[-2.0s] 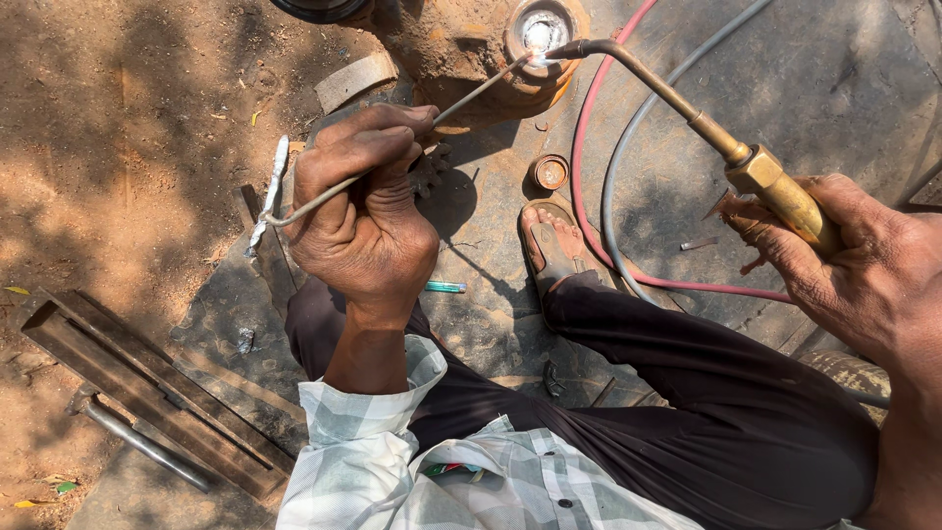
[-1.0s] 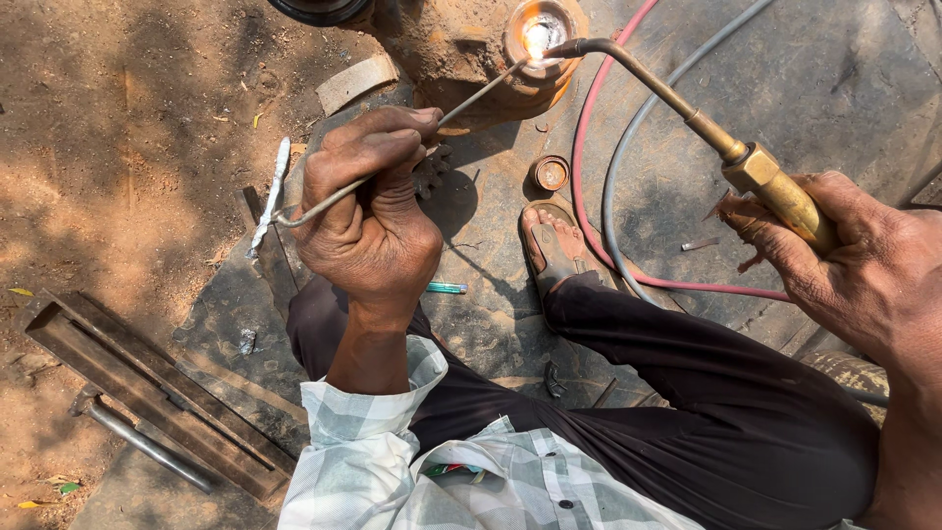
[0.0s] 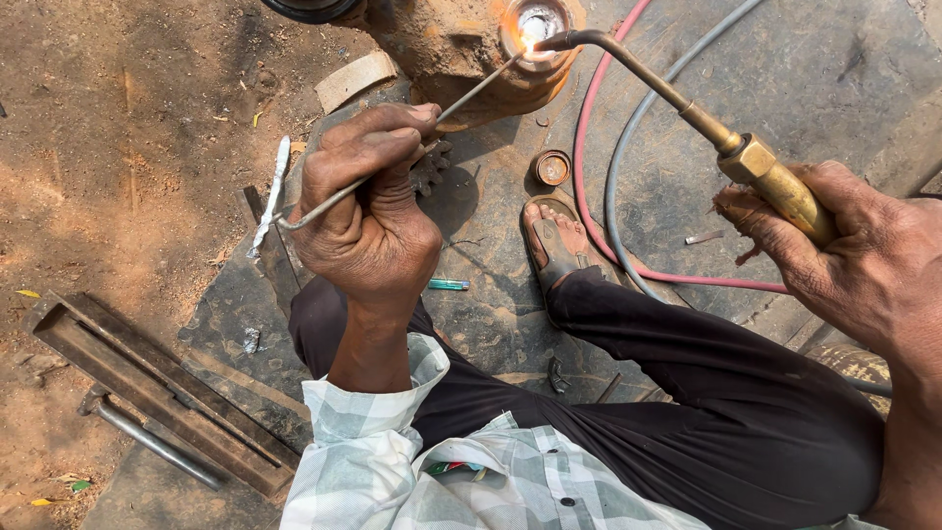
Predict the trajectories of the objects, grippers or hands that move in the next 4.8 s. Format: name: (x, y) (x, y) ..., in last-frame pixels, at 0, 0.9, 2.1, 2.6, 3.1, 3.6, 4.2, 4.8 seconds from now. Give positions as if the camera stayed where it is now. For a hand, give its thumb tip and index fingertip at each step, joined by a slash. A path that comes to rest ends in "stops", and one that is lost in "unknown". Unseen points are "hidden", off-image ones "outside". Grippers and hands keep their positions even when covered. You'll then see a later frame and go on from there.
brass gas welding torch: (732, 146) (747, 137) (734, 130) (737, 130) (751, 150) stops
right hand: (738, 223)/(752, 191) (738, 207)/(751, 197) (725, 198)/(745, 196) (728, 197)/(745, 195) (741, 216)/(758, 207) (743, 219)/(760, 211) (745, 212)/(765, 208) (741, 216)/(756, 206)

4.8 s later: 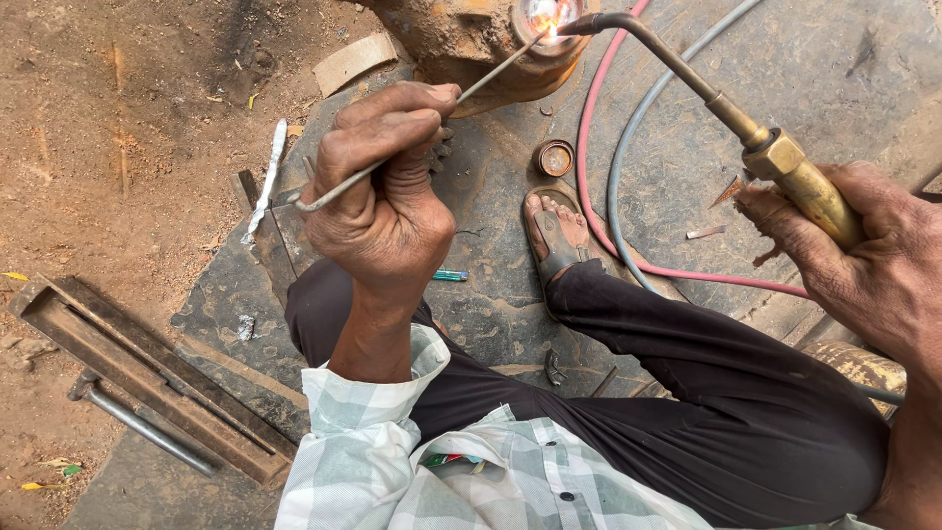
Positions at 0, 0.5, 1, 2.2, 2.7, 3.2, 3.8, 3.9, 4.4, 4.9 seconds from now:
brass gas welding torch: (758, 140) (763, 136) (754, 120) (750, 118) (746, 117) stops
left hand: (435, 121)/(422, 127) (427, 121)/(416, 127) (421, 123)/(407, 129) (423, 111)/(416, 115) (421, 109)/(414, 114) (419, 113)/(412, 117) stops
right hand: (748, 211)/(763, 202) (751, 206)/(769, 196) (740, 191)/(765, 175) (739, 187)/(766, 169) (737, 185)/(765, 172) (737, 188)/(761, 173) (733, 192)/(755, 178) stops

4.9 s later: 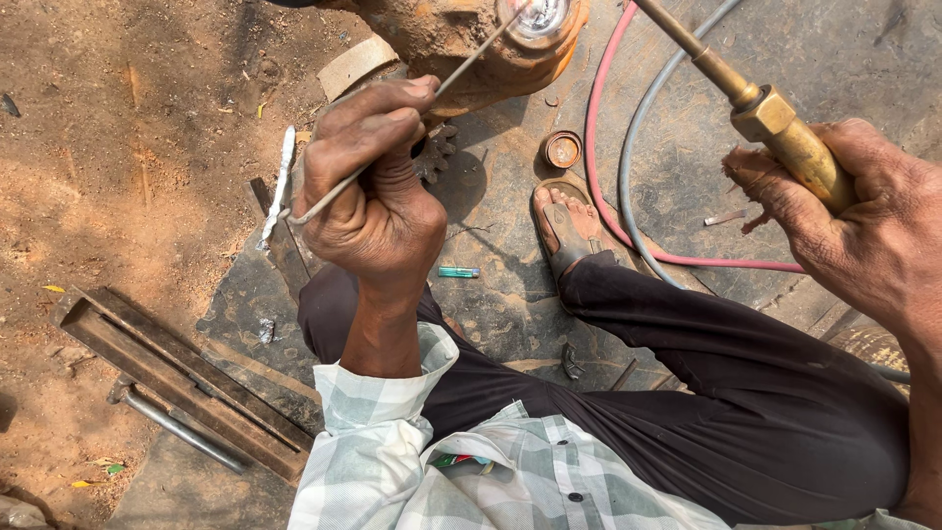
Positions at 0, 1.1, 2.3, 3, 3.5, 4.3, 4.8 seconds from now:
brass gas welding torch: (748, 99) (741, 106) (761, 102) (750, 101) (753, 102) (756, 122) (754, 123)
thin bent wire rod: (408, 122) (400, 136) (406, 138) (412, 127) (405, 133) (398, 144) (421, 143)
left hand: (406, 119)/(396, 125) (405, 130)/(391, 137) (414, 130)/(401, 137) (415, 126)/(406, 132) (410, 130)/(400, 137) (412, 134)/(393, 143) (428, 137)/(413, 146)
right hand: (742, 178)/(764, 156) (745, 185)/(760, 158) (751, 180)/(765, 162) (750, 179)/(767, 156) (752, 182)/(762, 162) (749, 199)/(758, 177) (754, 203)/(772, 176)

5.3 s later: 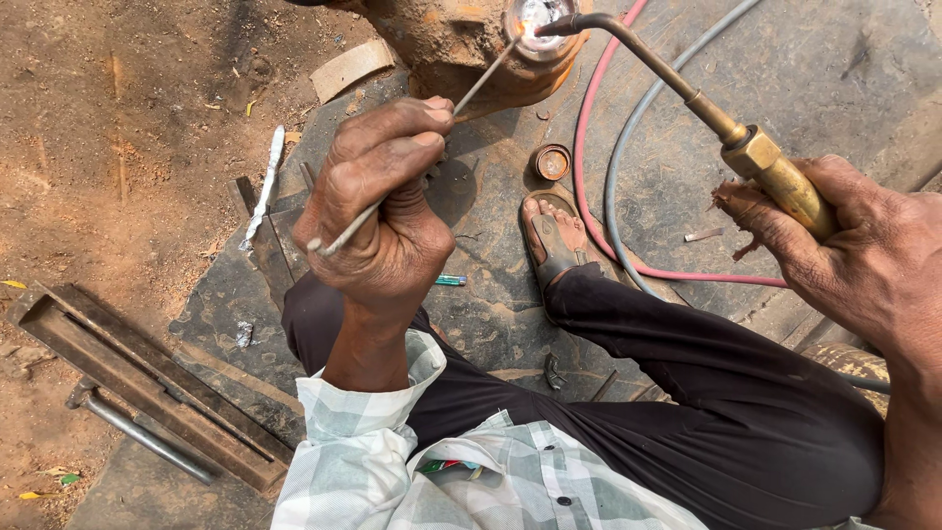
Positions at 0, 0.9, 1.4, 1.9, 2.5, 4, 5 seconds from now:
brass gas welding torch: (736, 137) (738, 128) (741, 124) (743, 121) (740, 118) stops
thin bent wire rod: (422, 149) (428, 140) (423, 138) (430, 130) (424, 128) (419, 137) (423, 137)
right hand: (734, 210)/(762, 183) (734, 200)/(766, 185) (732, 194)/(766, 179) (734, 190)/(771, 179) (734, 187)/(768, 173) (728, 190)/(759, 177) (726, 186)/(754, 171)

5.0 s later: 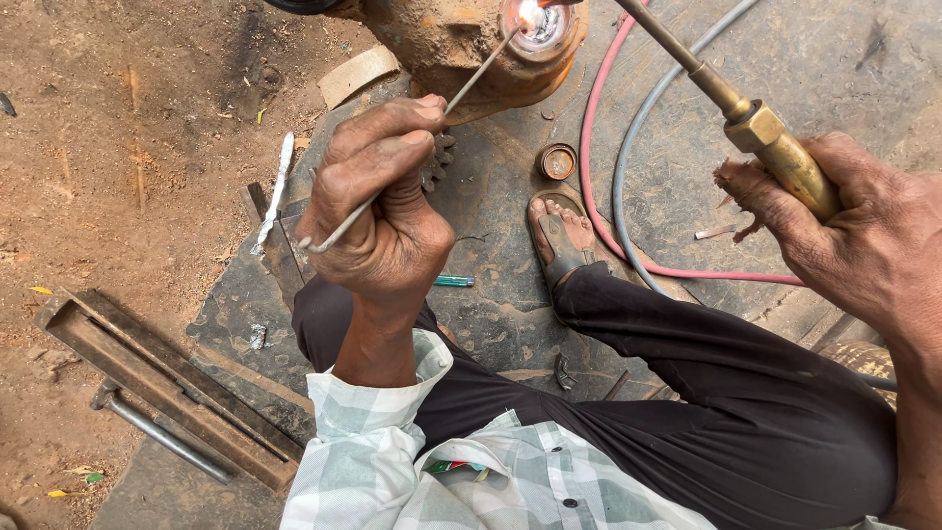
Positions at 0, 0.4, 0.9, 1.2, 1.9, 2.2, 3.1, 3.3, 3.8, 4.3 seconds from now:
brass gas welding torch: (739, 112) (735, 114) (739, 115) (745, 110) (748, 126) (755, 111) (740, 115) (808, 114) hidden hidden
thin bent wire rod: (421, 140) (421, 141) (428, 127) (425, 130) (417, 144) (423, 138) (419, 133) (393, 182) hidden hidden
left hand: (430, 139)/(414, 142) (432, 141)/(414, 146) (432, 134)/(420, 135) (432, 133)/(416, 135) (427, 141)/(411, 148) (431, 139)/(415, 142) (426, 136)/(410, 138) (395, 190)/(372, 192) (344, 190)/(327, 177) (348, 271)/(343, 243)
right hand: (731, 182)/(760, 166) (728, 183)/(758, 170) (737, 187)/(758, 169) (739, 182)/(760, 163) (742, 194)/(759, 176) (743, 184)/(768, 168) (742, 195)/(770, 182) (782, 193)/(792, 188) unknown

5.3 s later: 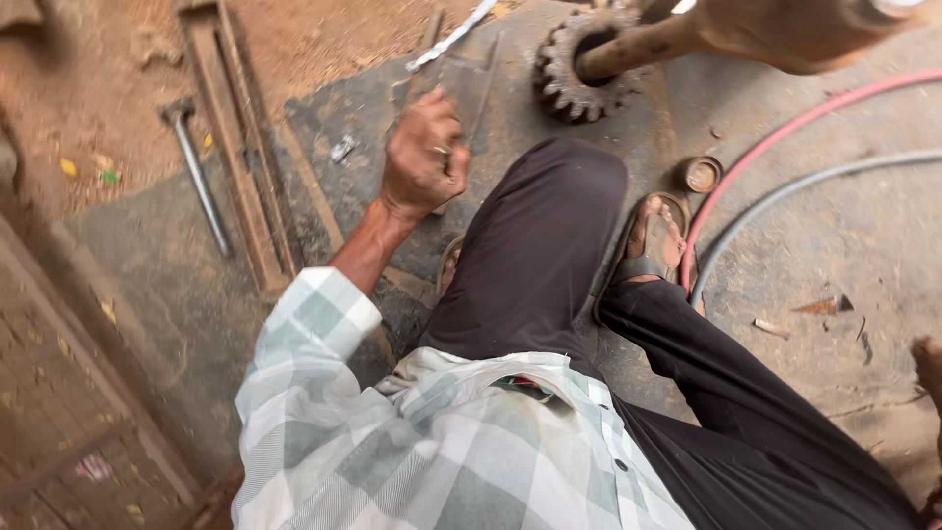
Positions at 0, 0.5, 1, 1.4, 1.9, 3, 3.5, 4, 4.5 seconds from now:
silvery-white solder stick: (456, 32) (449, 35) (449, 42) (439, 53) (648, 47) outside outside (812, 2) (820, 7)
left hand: (459, 124)/(461, 110) (437, 40)/(406, 47) (445, 42)/(426, 20) (445, 46)/(436, 40) (548, 70)/(550, 21) (739, 33)/outside (766, 30)/outside (772, 66)/outside (774, 70)/outside

